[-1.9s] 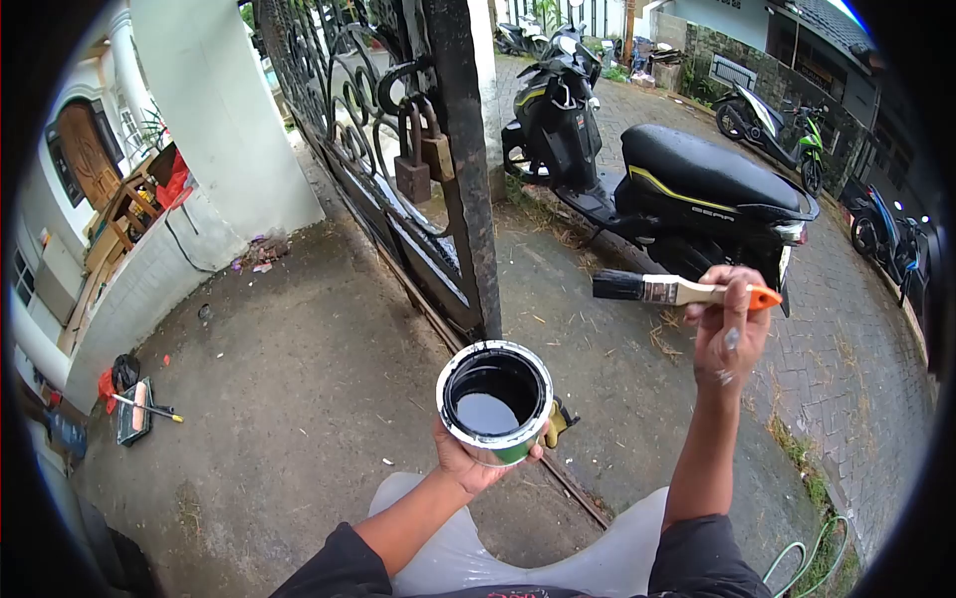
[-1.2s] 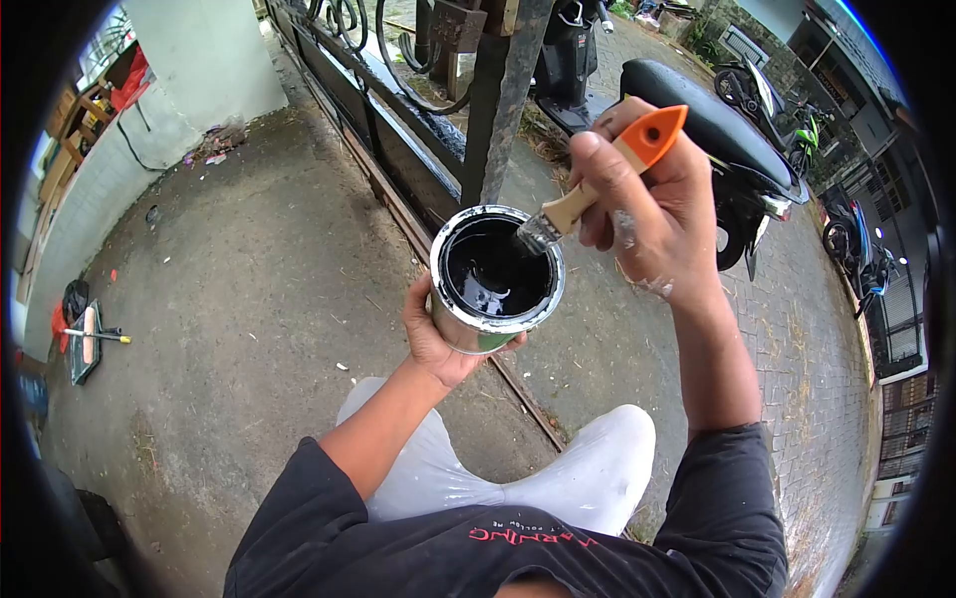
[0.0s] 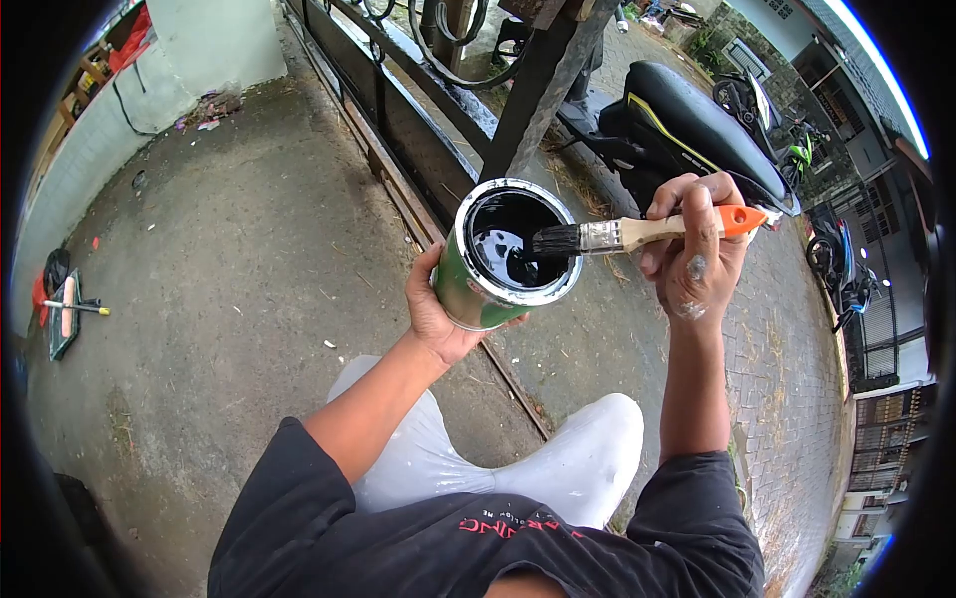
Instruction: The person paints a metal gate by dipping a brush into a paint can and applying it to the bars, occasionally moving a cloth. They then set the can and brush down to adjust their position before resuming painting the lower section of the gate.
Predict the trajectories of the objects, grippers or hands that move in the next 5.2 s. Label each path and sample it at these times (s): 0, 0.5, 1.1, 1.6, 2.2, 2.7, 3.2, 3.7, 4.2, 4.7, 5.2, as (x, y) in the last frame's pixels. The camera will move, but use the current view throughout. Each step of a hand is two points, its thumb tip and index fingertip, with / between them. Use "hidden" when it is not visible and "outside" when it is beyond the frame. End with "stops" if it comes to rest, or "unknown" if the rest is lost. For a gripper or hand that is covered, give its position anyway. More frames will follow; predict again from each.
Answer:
green paint can: (505, 254) (510, 259) (485, 264) (467, 252) (450, 242) (445, 241) (435, 246) (432, 246) (445, 241) (437, 241) (438, 236)
paintbrush with orange-tipped handle: (648, 232) (685, 260) (693, 123) (734, 80) (774, 68) (656, 174) (621, 199) (598, 222) (596, 204) (628, 170) (775, 66)
yellow and grey cloth: hidden hidden (547, 302) (540, 286) (523, 275) (519, 272) (511, 273) (511, 275) (516, 275) (510, 270) (513, 267)
left hand: (428, 244)/(496, 234) (429, 249)/(499, 237) (415, 258)/(496, 235) (402, 249)/(491, 227) (392, 239)/(477, 220) (395, 241)/(470, 220) (389, 242)/(462, 224) (390, 241)/(458, 223) (412, 242)/(472, 225) (396, 241)/(462, 224) (392, 233)/(463, 216)
right hand: (695, 182)/(689, 199) (734, 207)/(727, 227) (753, 156)/(726, 142) (749, 111)/(741, 87) (785, 82)/(778, 62) (665, 177)/(656, 167) (632, 205)/(623, 192) (601, 226)/(600, 217) (592, 212)/(599, 201) (620, 181)/(630, 170) (769, 51)/(779, 46)

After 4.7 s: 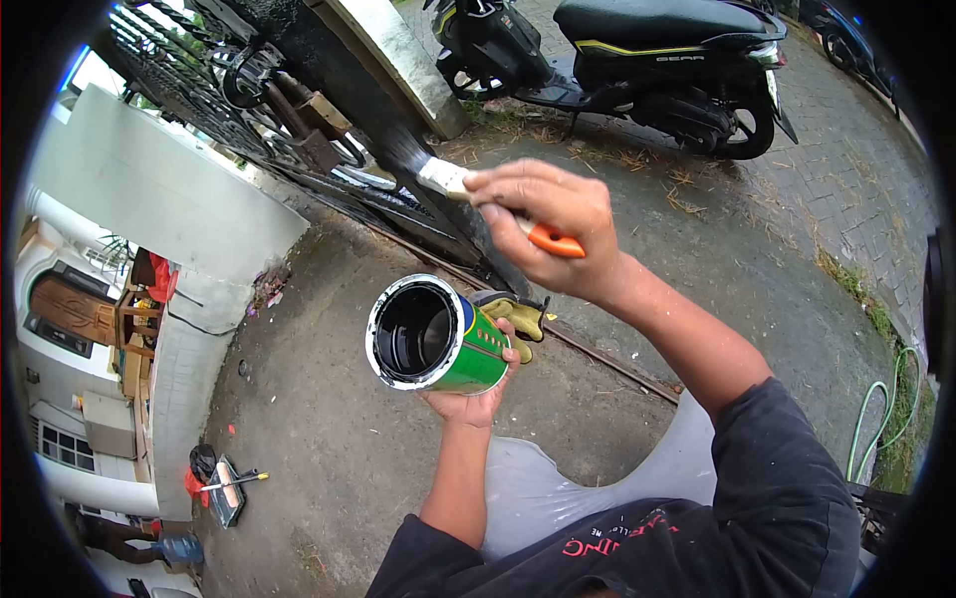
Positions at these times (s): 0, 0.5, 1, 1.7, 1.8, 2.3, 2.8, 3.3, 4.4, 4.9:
paintbrush with orange-tipped handle: (485, 200) (371, 19) (516, 216) (547, 235) (563, 185) (534, 197) (542, 223) (539, 258) (512, 213) (541, 160)
left hand: (405, 354)/(449, 309) (399, 350)/(447, 301) (391, 359)/(440, 305) (402, 356)/(441, 315) (412, 359)/(450, 316) (426, 354)/(461, 314) (421, 350)/(458, 309) (417, 351)/(456, 310) (417, 359)/(457, 314) (411, 357)/(453, 318)
right hand: (489, 215)/(484, 201) (350, 21)/(344, 3) (518, 221)/(512, 214) (554, 236)/(551, 232) (579, 173)/(564, 182) (559, 174)/(536, 188) (558, 202)/(541, 214) (536, 276)/(535, 266) (517, 243)/(515, 230) (565, 141)/(540, 151)

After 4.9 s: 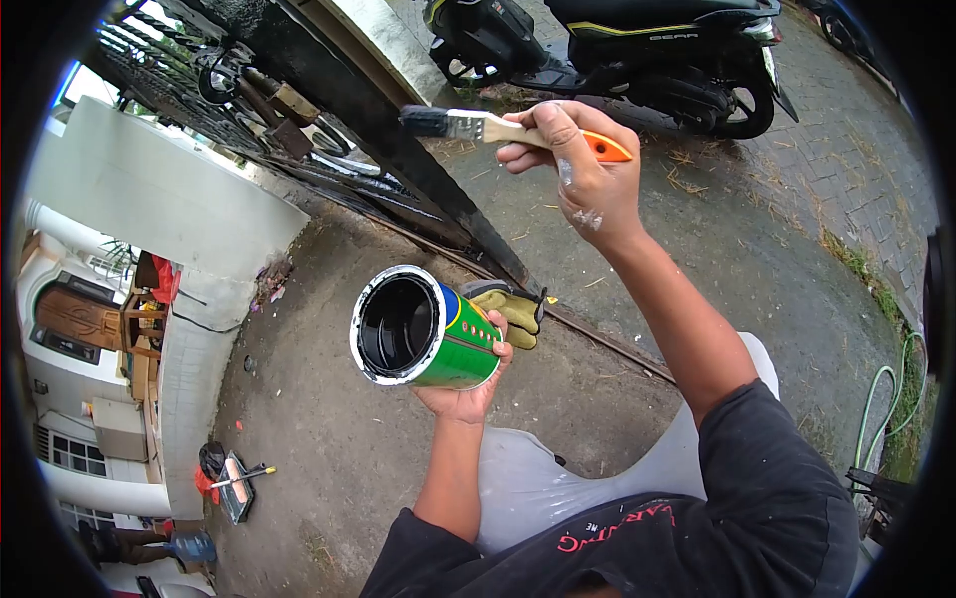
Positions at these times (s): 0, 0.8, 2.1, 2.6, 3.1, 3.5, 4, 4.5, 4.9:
paintbrush with orange-tipped handle: (512, 132) (520, 176) (494, 223) (487, 185) (484, 201) (542, 278) (480, 198) (411, 96) (489, 188)
left hand: (397, 342)/(438, 301) (409, 343)/(448, 298) (409, 342)/(445, 299) (417, 332)/(454, 290) (407, 334)/(444, 291) stops
right hand: (536, 109)/(511, 122) (554, 151)/(530, 163) (517, 261)/(497, 243) (503, 229)/(491, 207) (509, 236)/(483, 218) (558, 300)/(547, 292) (501, 234)/(479, 218) (412, 121)/(402, 110) (510, 222)/(495, 208)

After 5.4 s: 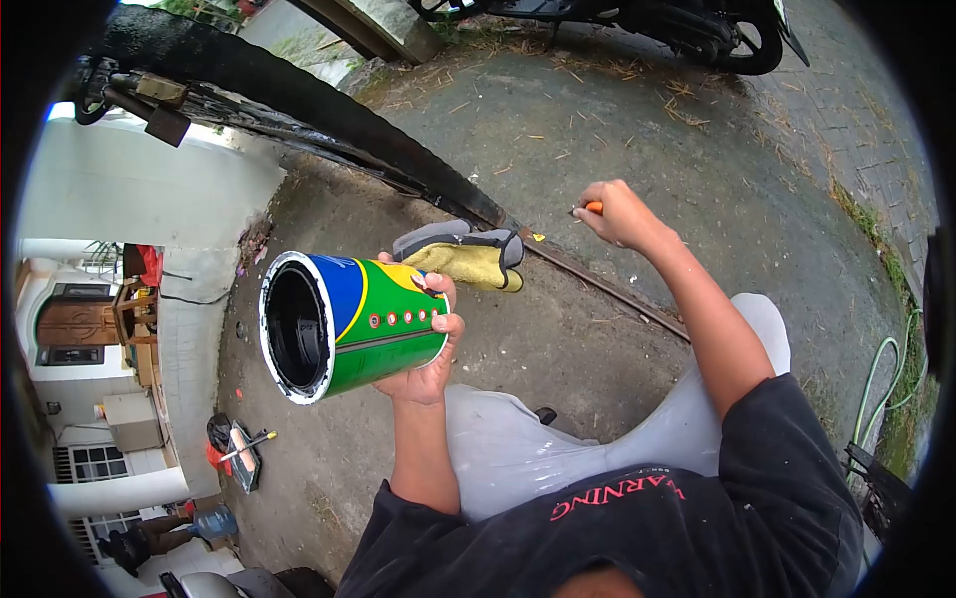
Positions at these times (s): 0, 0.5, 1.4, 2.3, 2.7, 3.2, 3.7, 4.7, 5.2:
green paint can: (353, 324) (420, 306) (541, 301) (452, 273) (444, 270) (412, 294) (304, 338) (308, 330) (311, 330)
paintbrush with orange-tipped handle: (589, 209) (656, 131) (550, 333) (528, 213) (584, 219) (530, 103) (521, 192) (495, 204) (469, 192)
yellow and grey cloth: (463, 257) (516, 259) hidden (520, 304) (516, 294) (509, 281) (382, 287) (400, 286) (406, 281)
left hand: (344, 317)/(377, 257) (414, 295)/(452, 244) (452, 302)/(517, 268) (379, 306)/(457, 246) (373, 310)/(441, 247) (358, 323)/(436, 252) (287, 361)/(306, 296) (298, 348)/(312, 290) (301, 347)/(317, 287)
right hand: (579, 215)/(583, 210) (780, 84)/(726, 80) (559, 371)/(626, 273) (608, 130)/(587, 135) (680, 147)/(667, 133) (675, 99)/(652, 99) (546, 194)/(534, 185) (508, 208)/(503, 206) (487, 198)/(478, 193)

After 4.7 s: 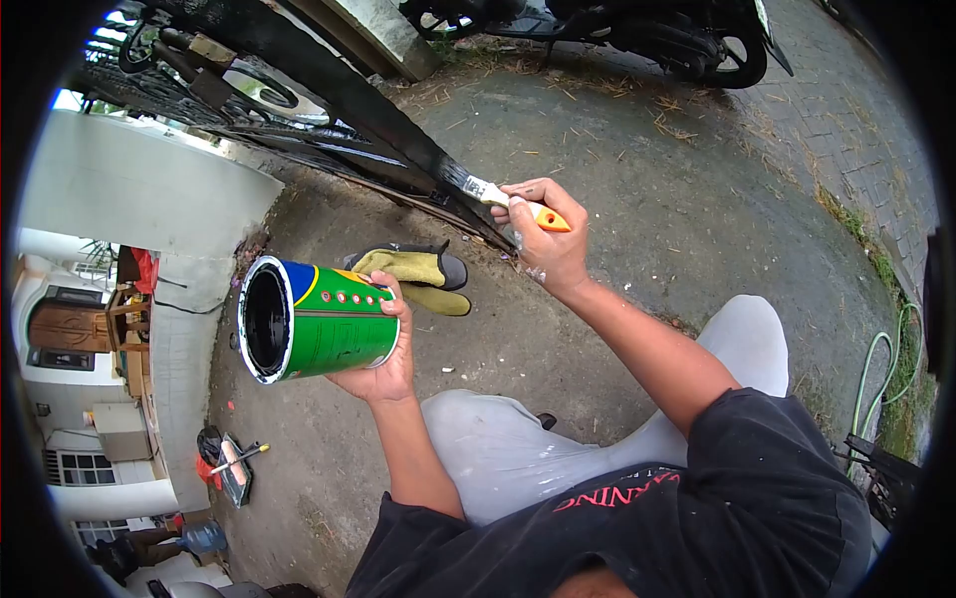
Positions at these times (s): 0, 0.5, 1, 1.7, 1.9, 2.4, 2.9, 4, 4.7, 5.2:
green paint can: (317, 318) (320, 318) (322, 316) (324, 316) (327, 317) (331, 310) (326, 320) (338, 308) (333, 315) (334, 317)
paintbrush with orange-tipped handle: (503, 199) (483, 183) (501, 207) (504, 205) (456, 160) (478, 195) (507, 193) (522, 180) (514, 226) (537, 198)
yellow and grey cloth: (411, 277) (417, 271) (418, 270) (424, 269) (428, 269) (431, 267) (432, 267) (444, 259) (437, 260) (441, 267)
left hand: (306, 336)/(323, 278) (309, 334)/(328, 275) (312, 331)/(331, 274) (314, 332)/(334, 273) (318, 328)/(338, 270) (320, 326)/(341, 267) (322, 325)/(339, 272) (331, 313)/(351, 263) (329, 317)/(348, 265) (330, 322)/(352, 269)
right hand: (516, 203)/(511, 201) (500, 188)/(492, 184) (507, 213)/(506, 207) (503, 208)/(502, 202) (461, 168)/(459, 162) (487, 197)/(482, 194) (520, 197)/(513, 193) (533, 173)/(526, 171) (519, 241)/(511, 234) (540, 216)/(536, 209)

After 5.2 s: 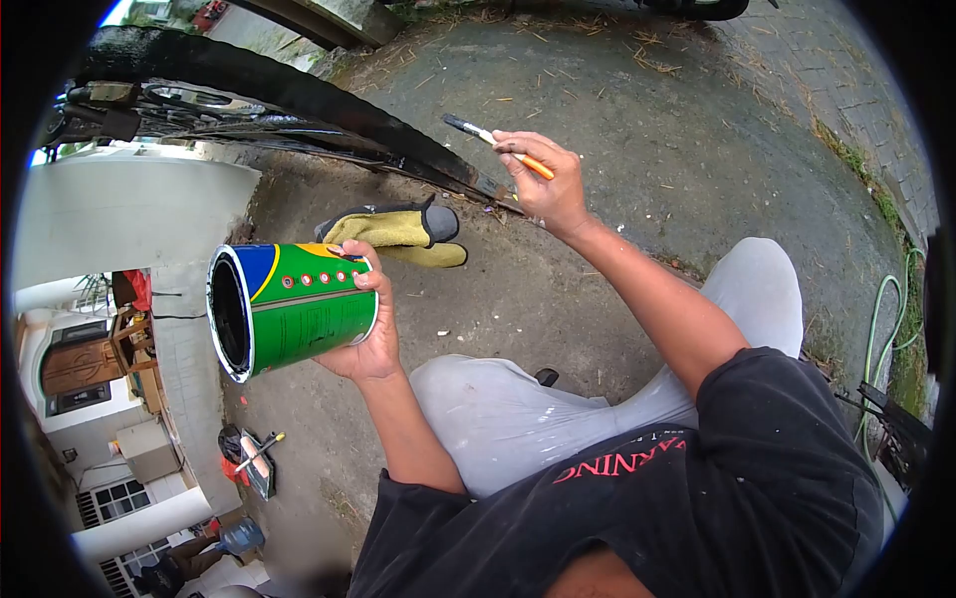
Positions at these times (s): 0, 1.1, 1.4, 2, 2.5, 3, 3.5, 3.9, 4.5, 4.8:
green paint can: (291, 308) (288, 326) (290, 316) (290, 314) (289, 313) (290, 314) (290, 312) (294, 309) (300, 295) (388, 288)
paintbrush with orange-tipped handle: (497, 144) (472, 191) (482, 178) (490, 135) (490, 109) (444, 151) (503, 143) (499, 159) (554, 110) (578, 122)
yellow and grey cloth: (396, 235) (394, 249) (394, 237) (396, 236) (398, 235) (397, 230) (400, 237) (408, 230) (400, 227) (457, 233)
right hand: (503, 163)/(497, 156) (481, 195)/(473, 190) (488, 181)/(479, 175) (491, 145)/(486, 135) (488, 125)/(481, 117) (450, 161)/(443, 153) (504, 151)/(499, 145) (498, 167)/(490, 161) (555, 96)/(550, 100) (559, 132)/(573, 134)

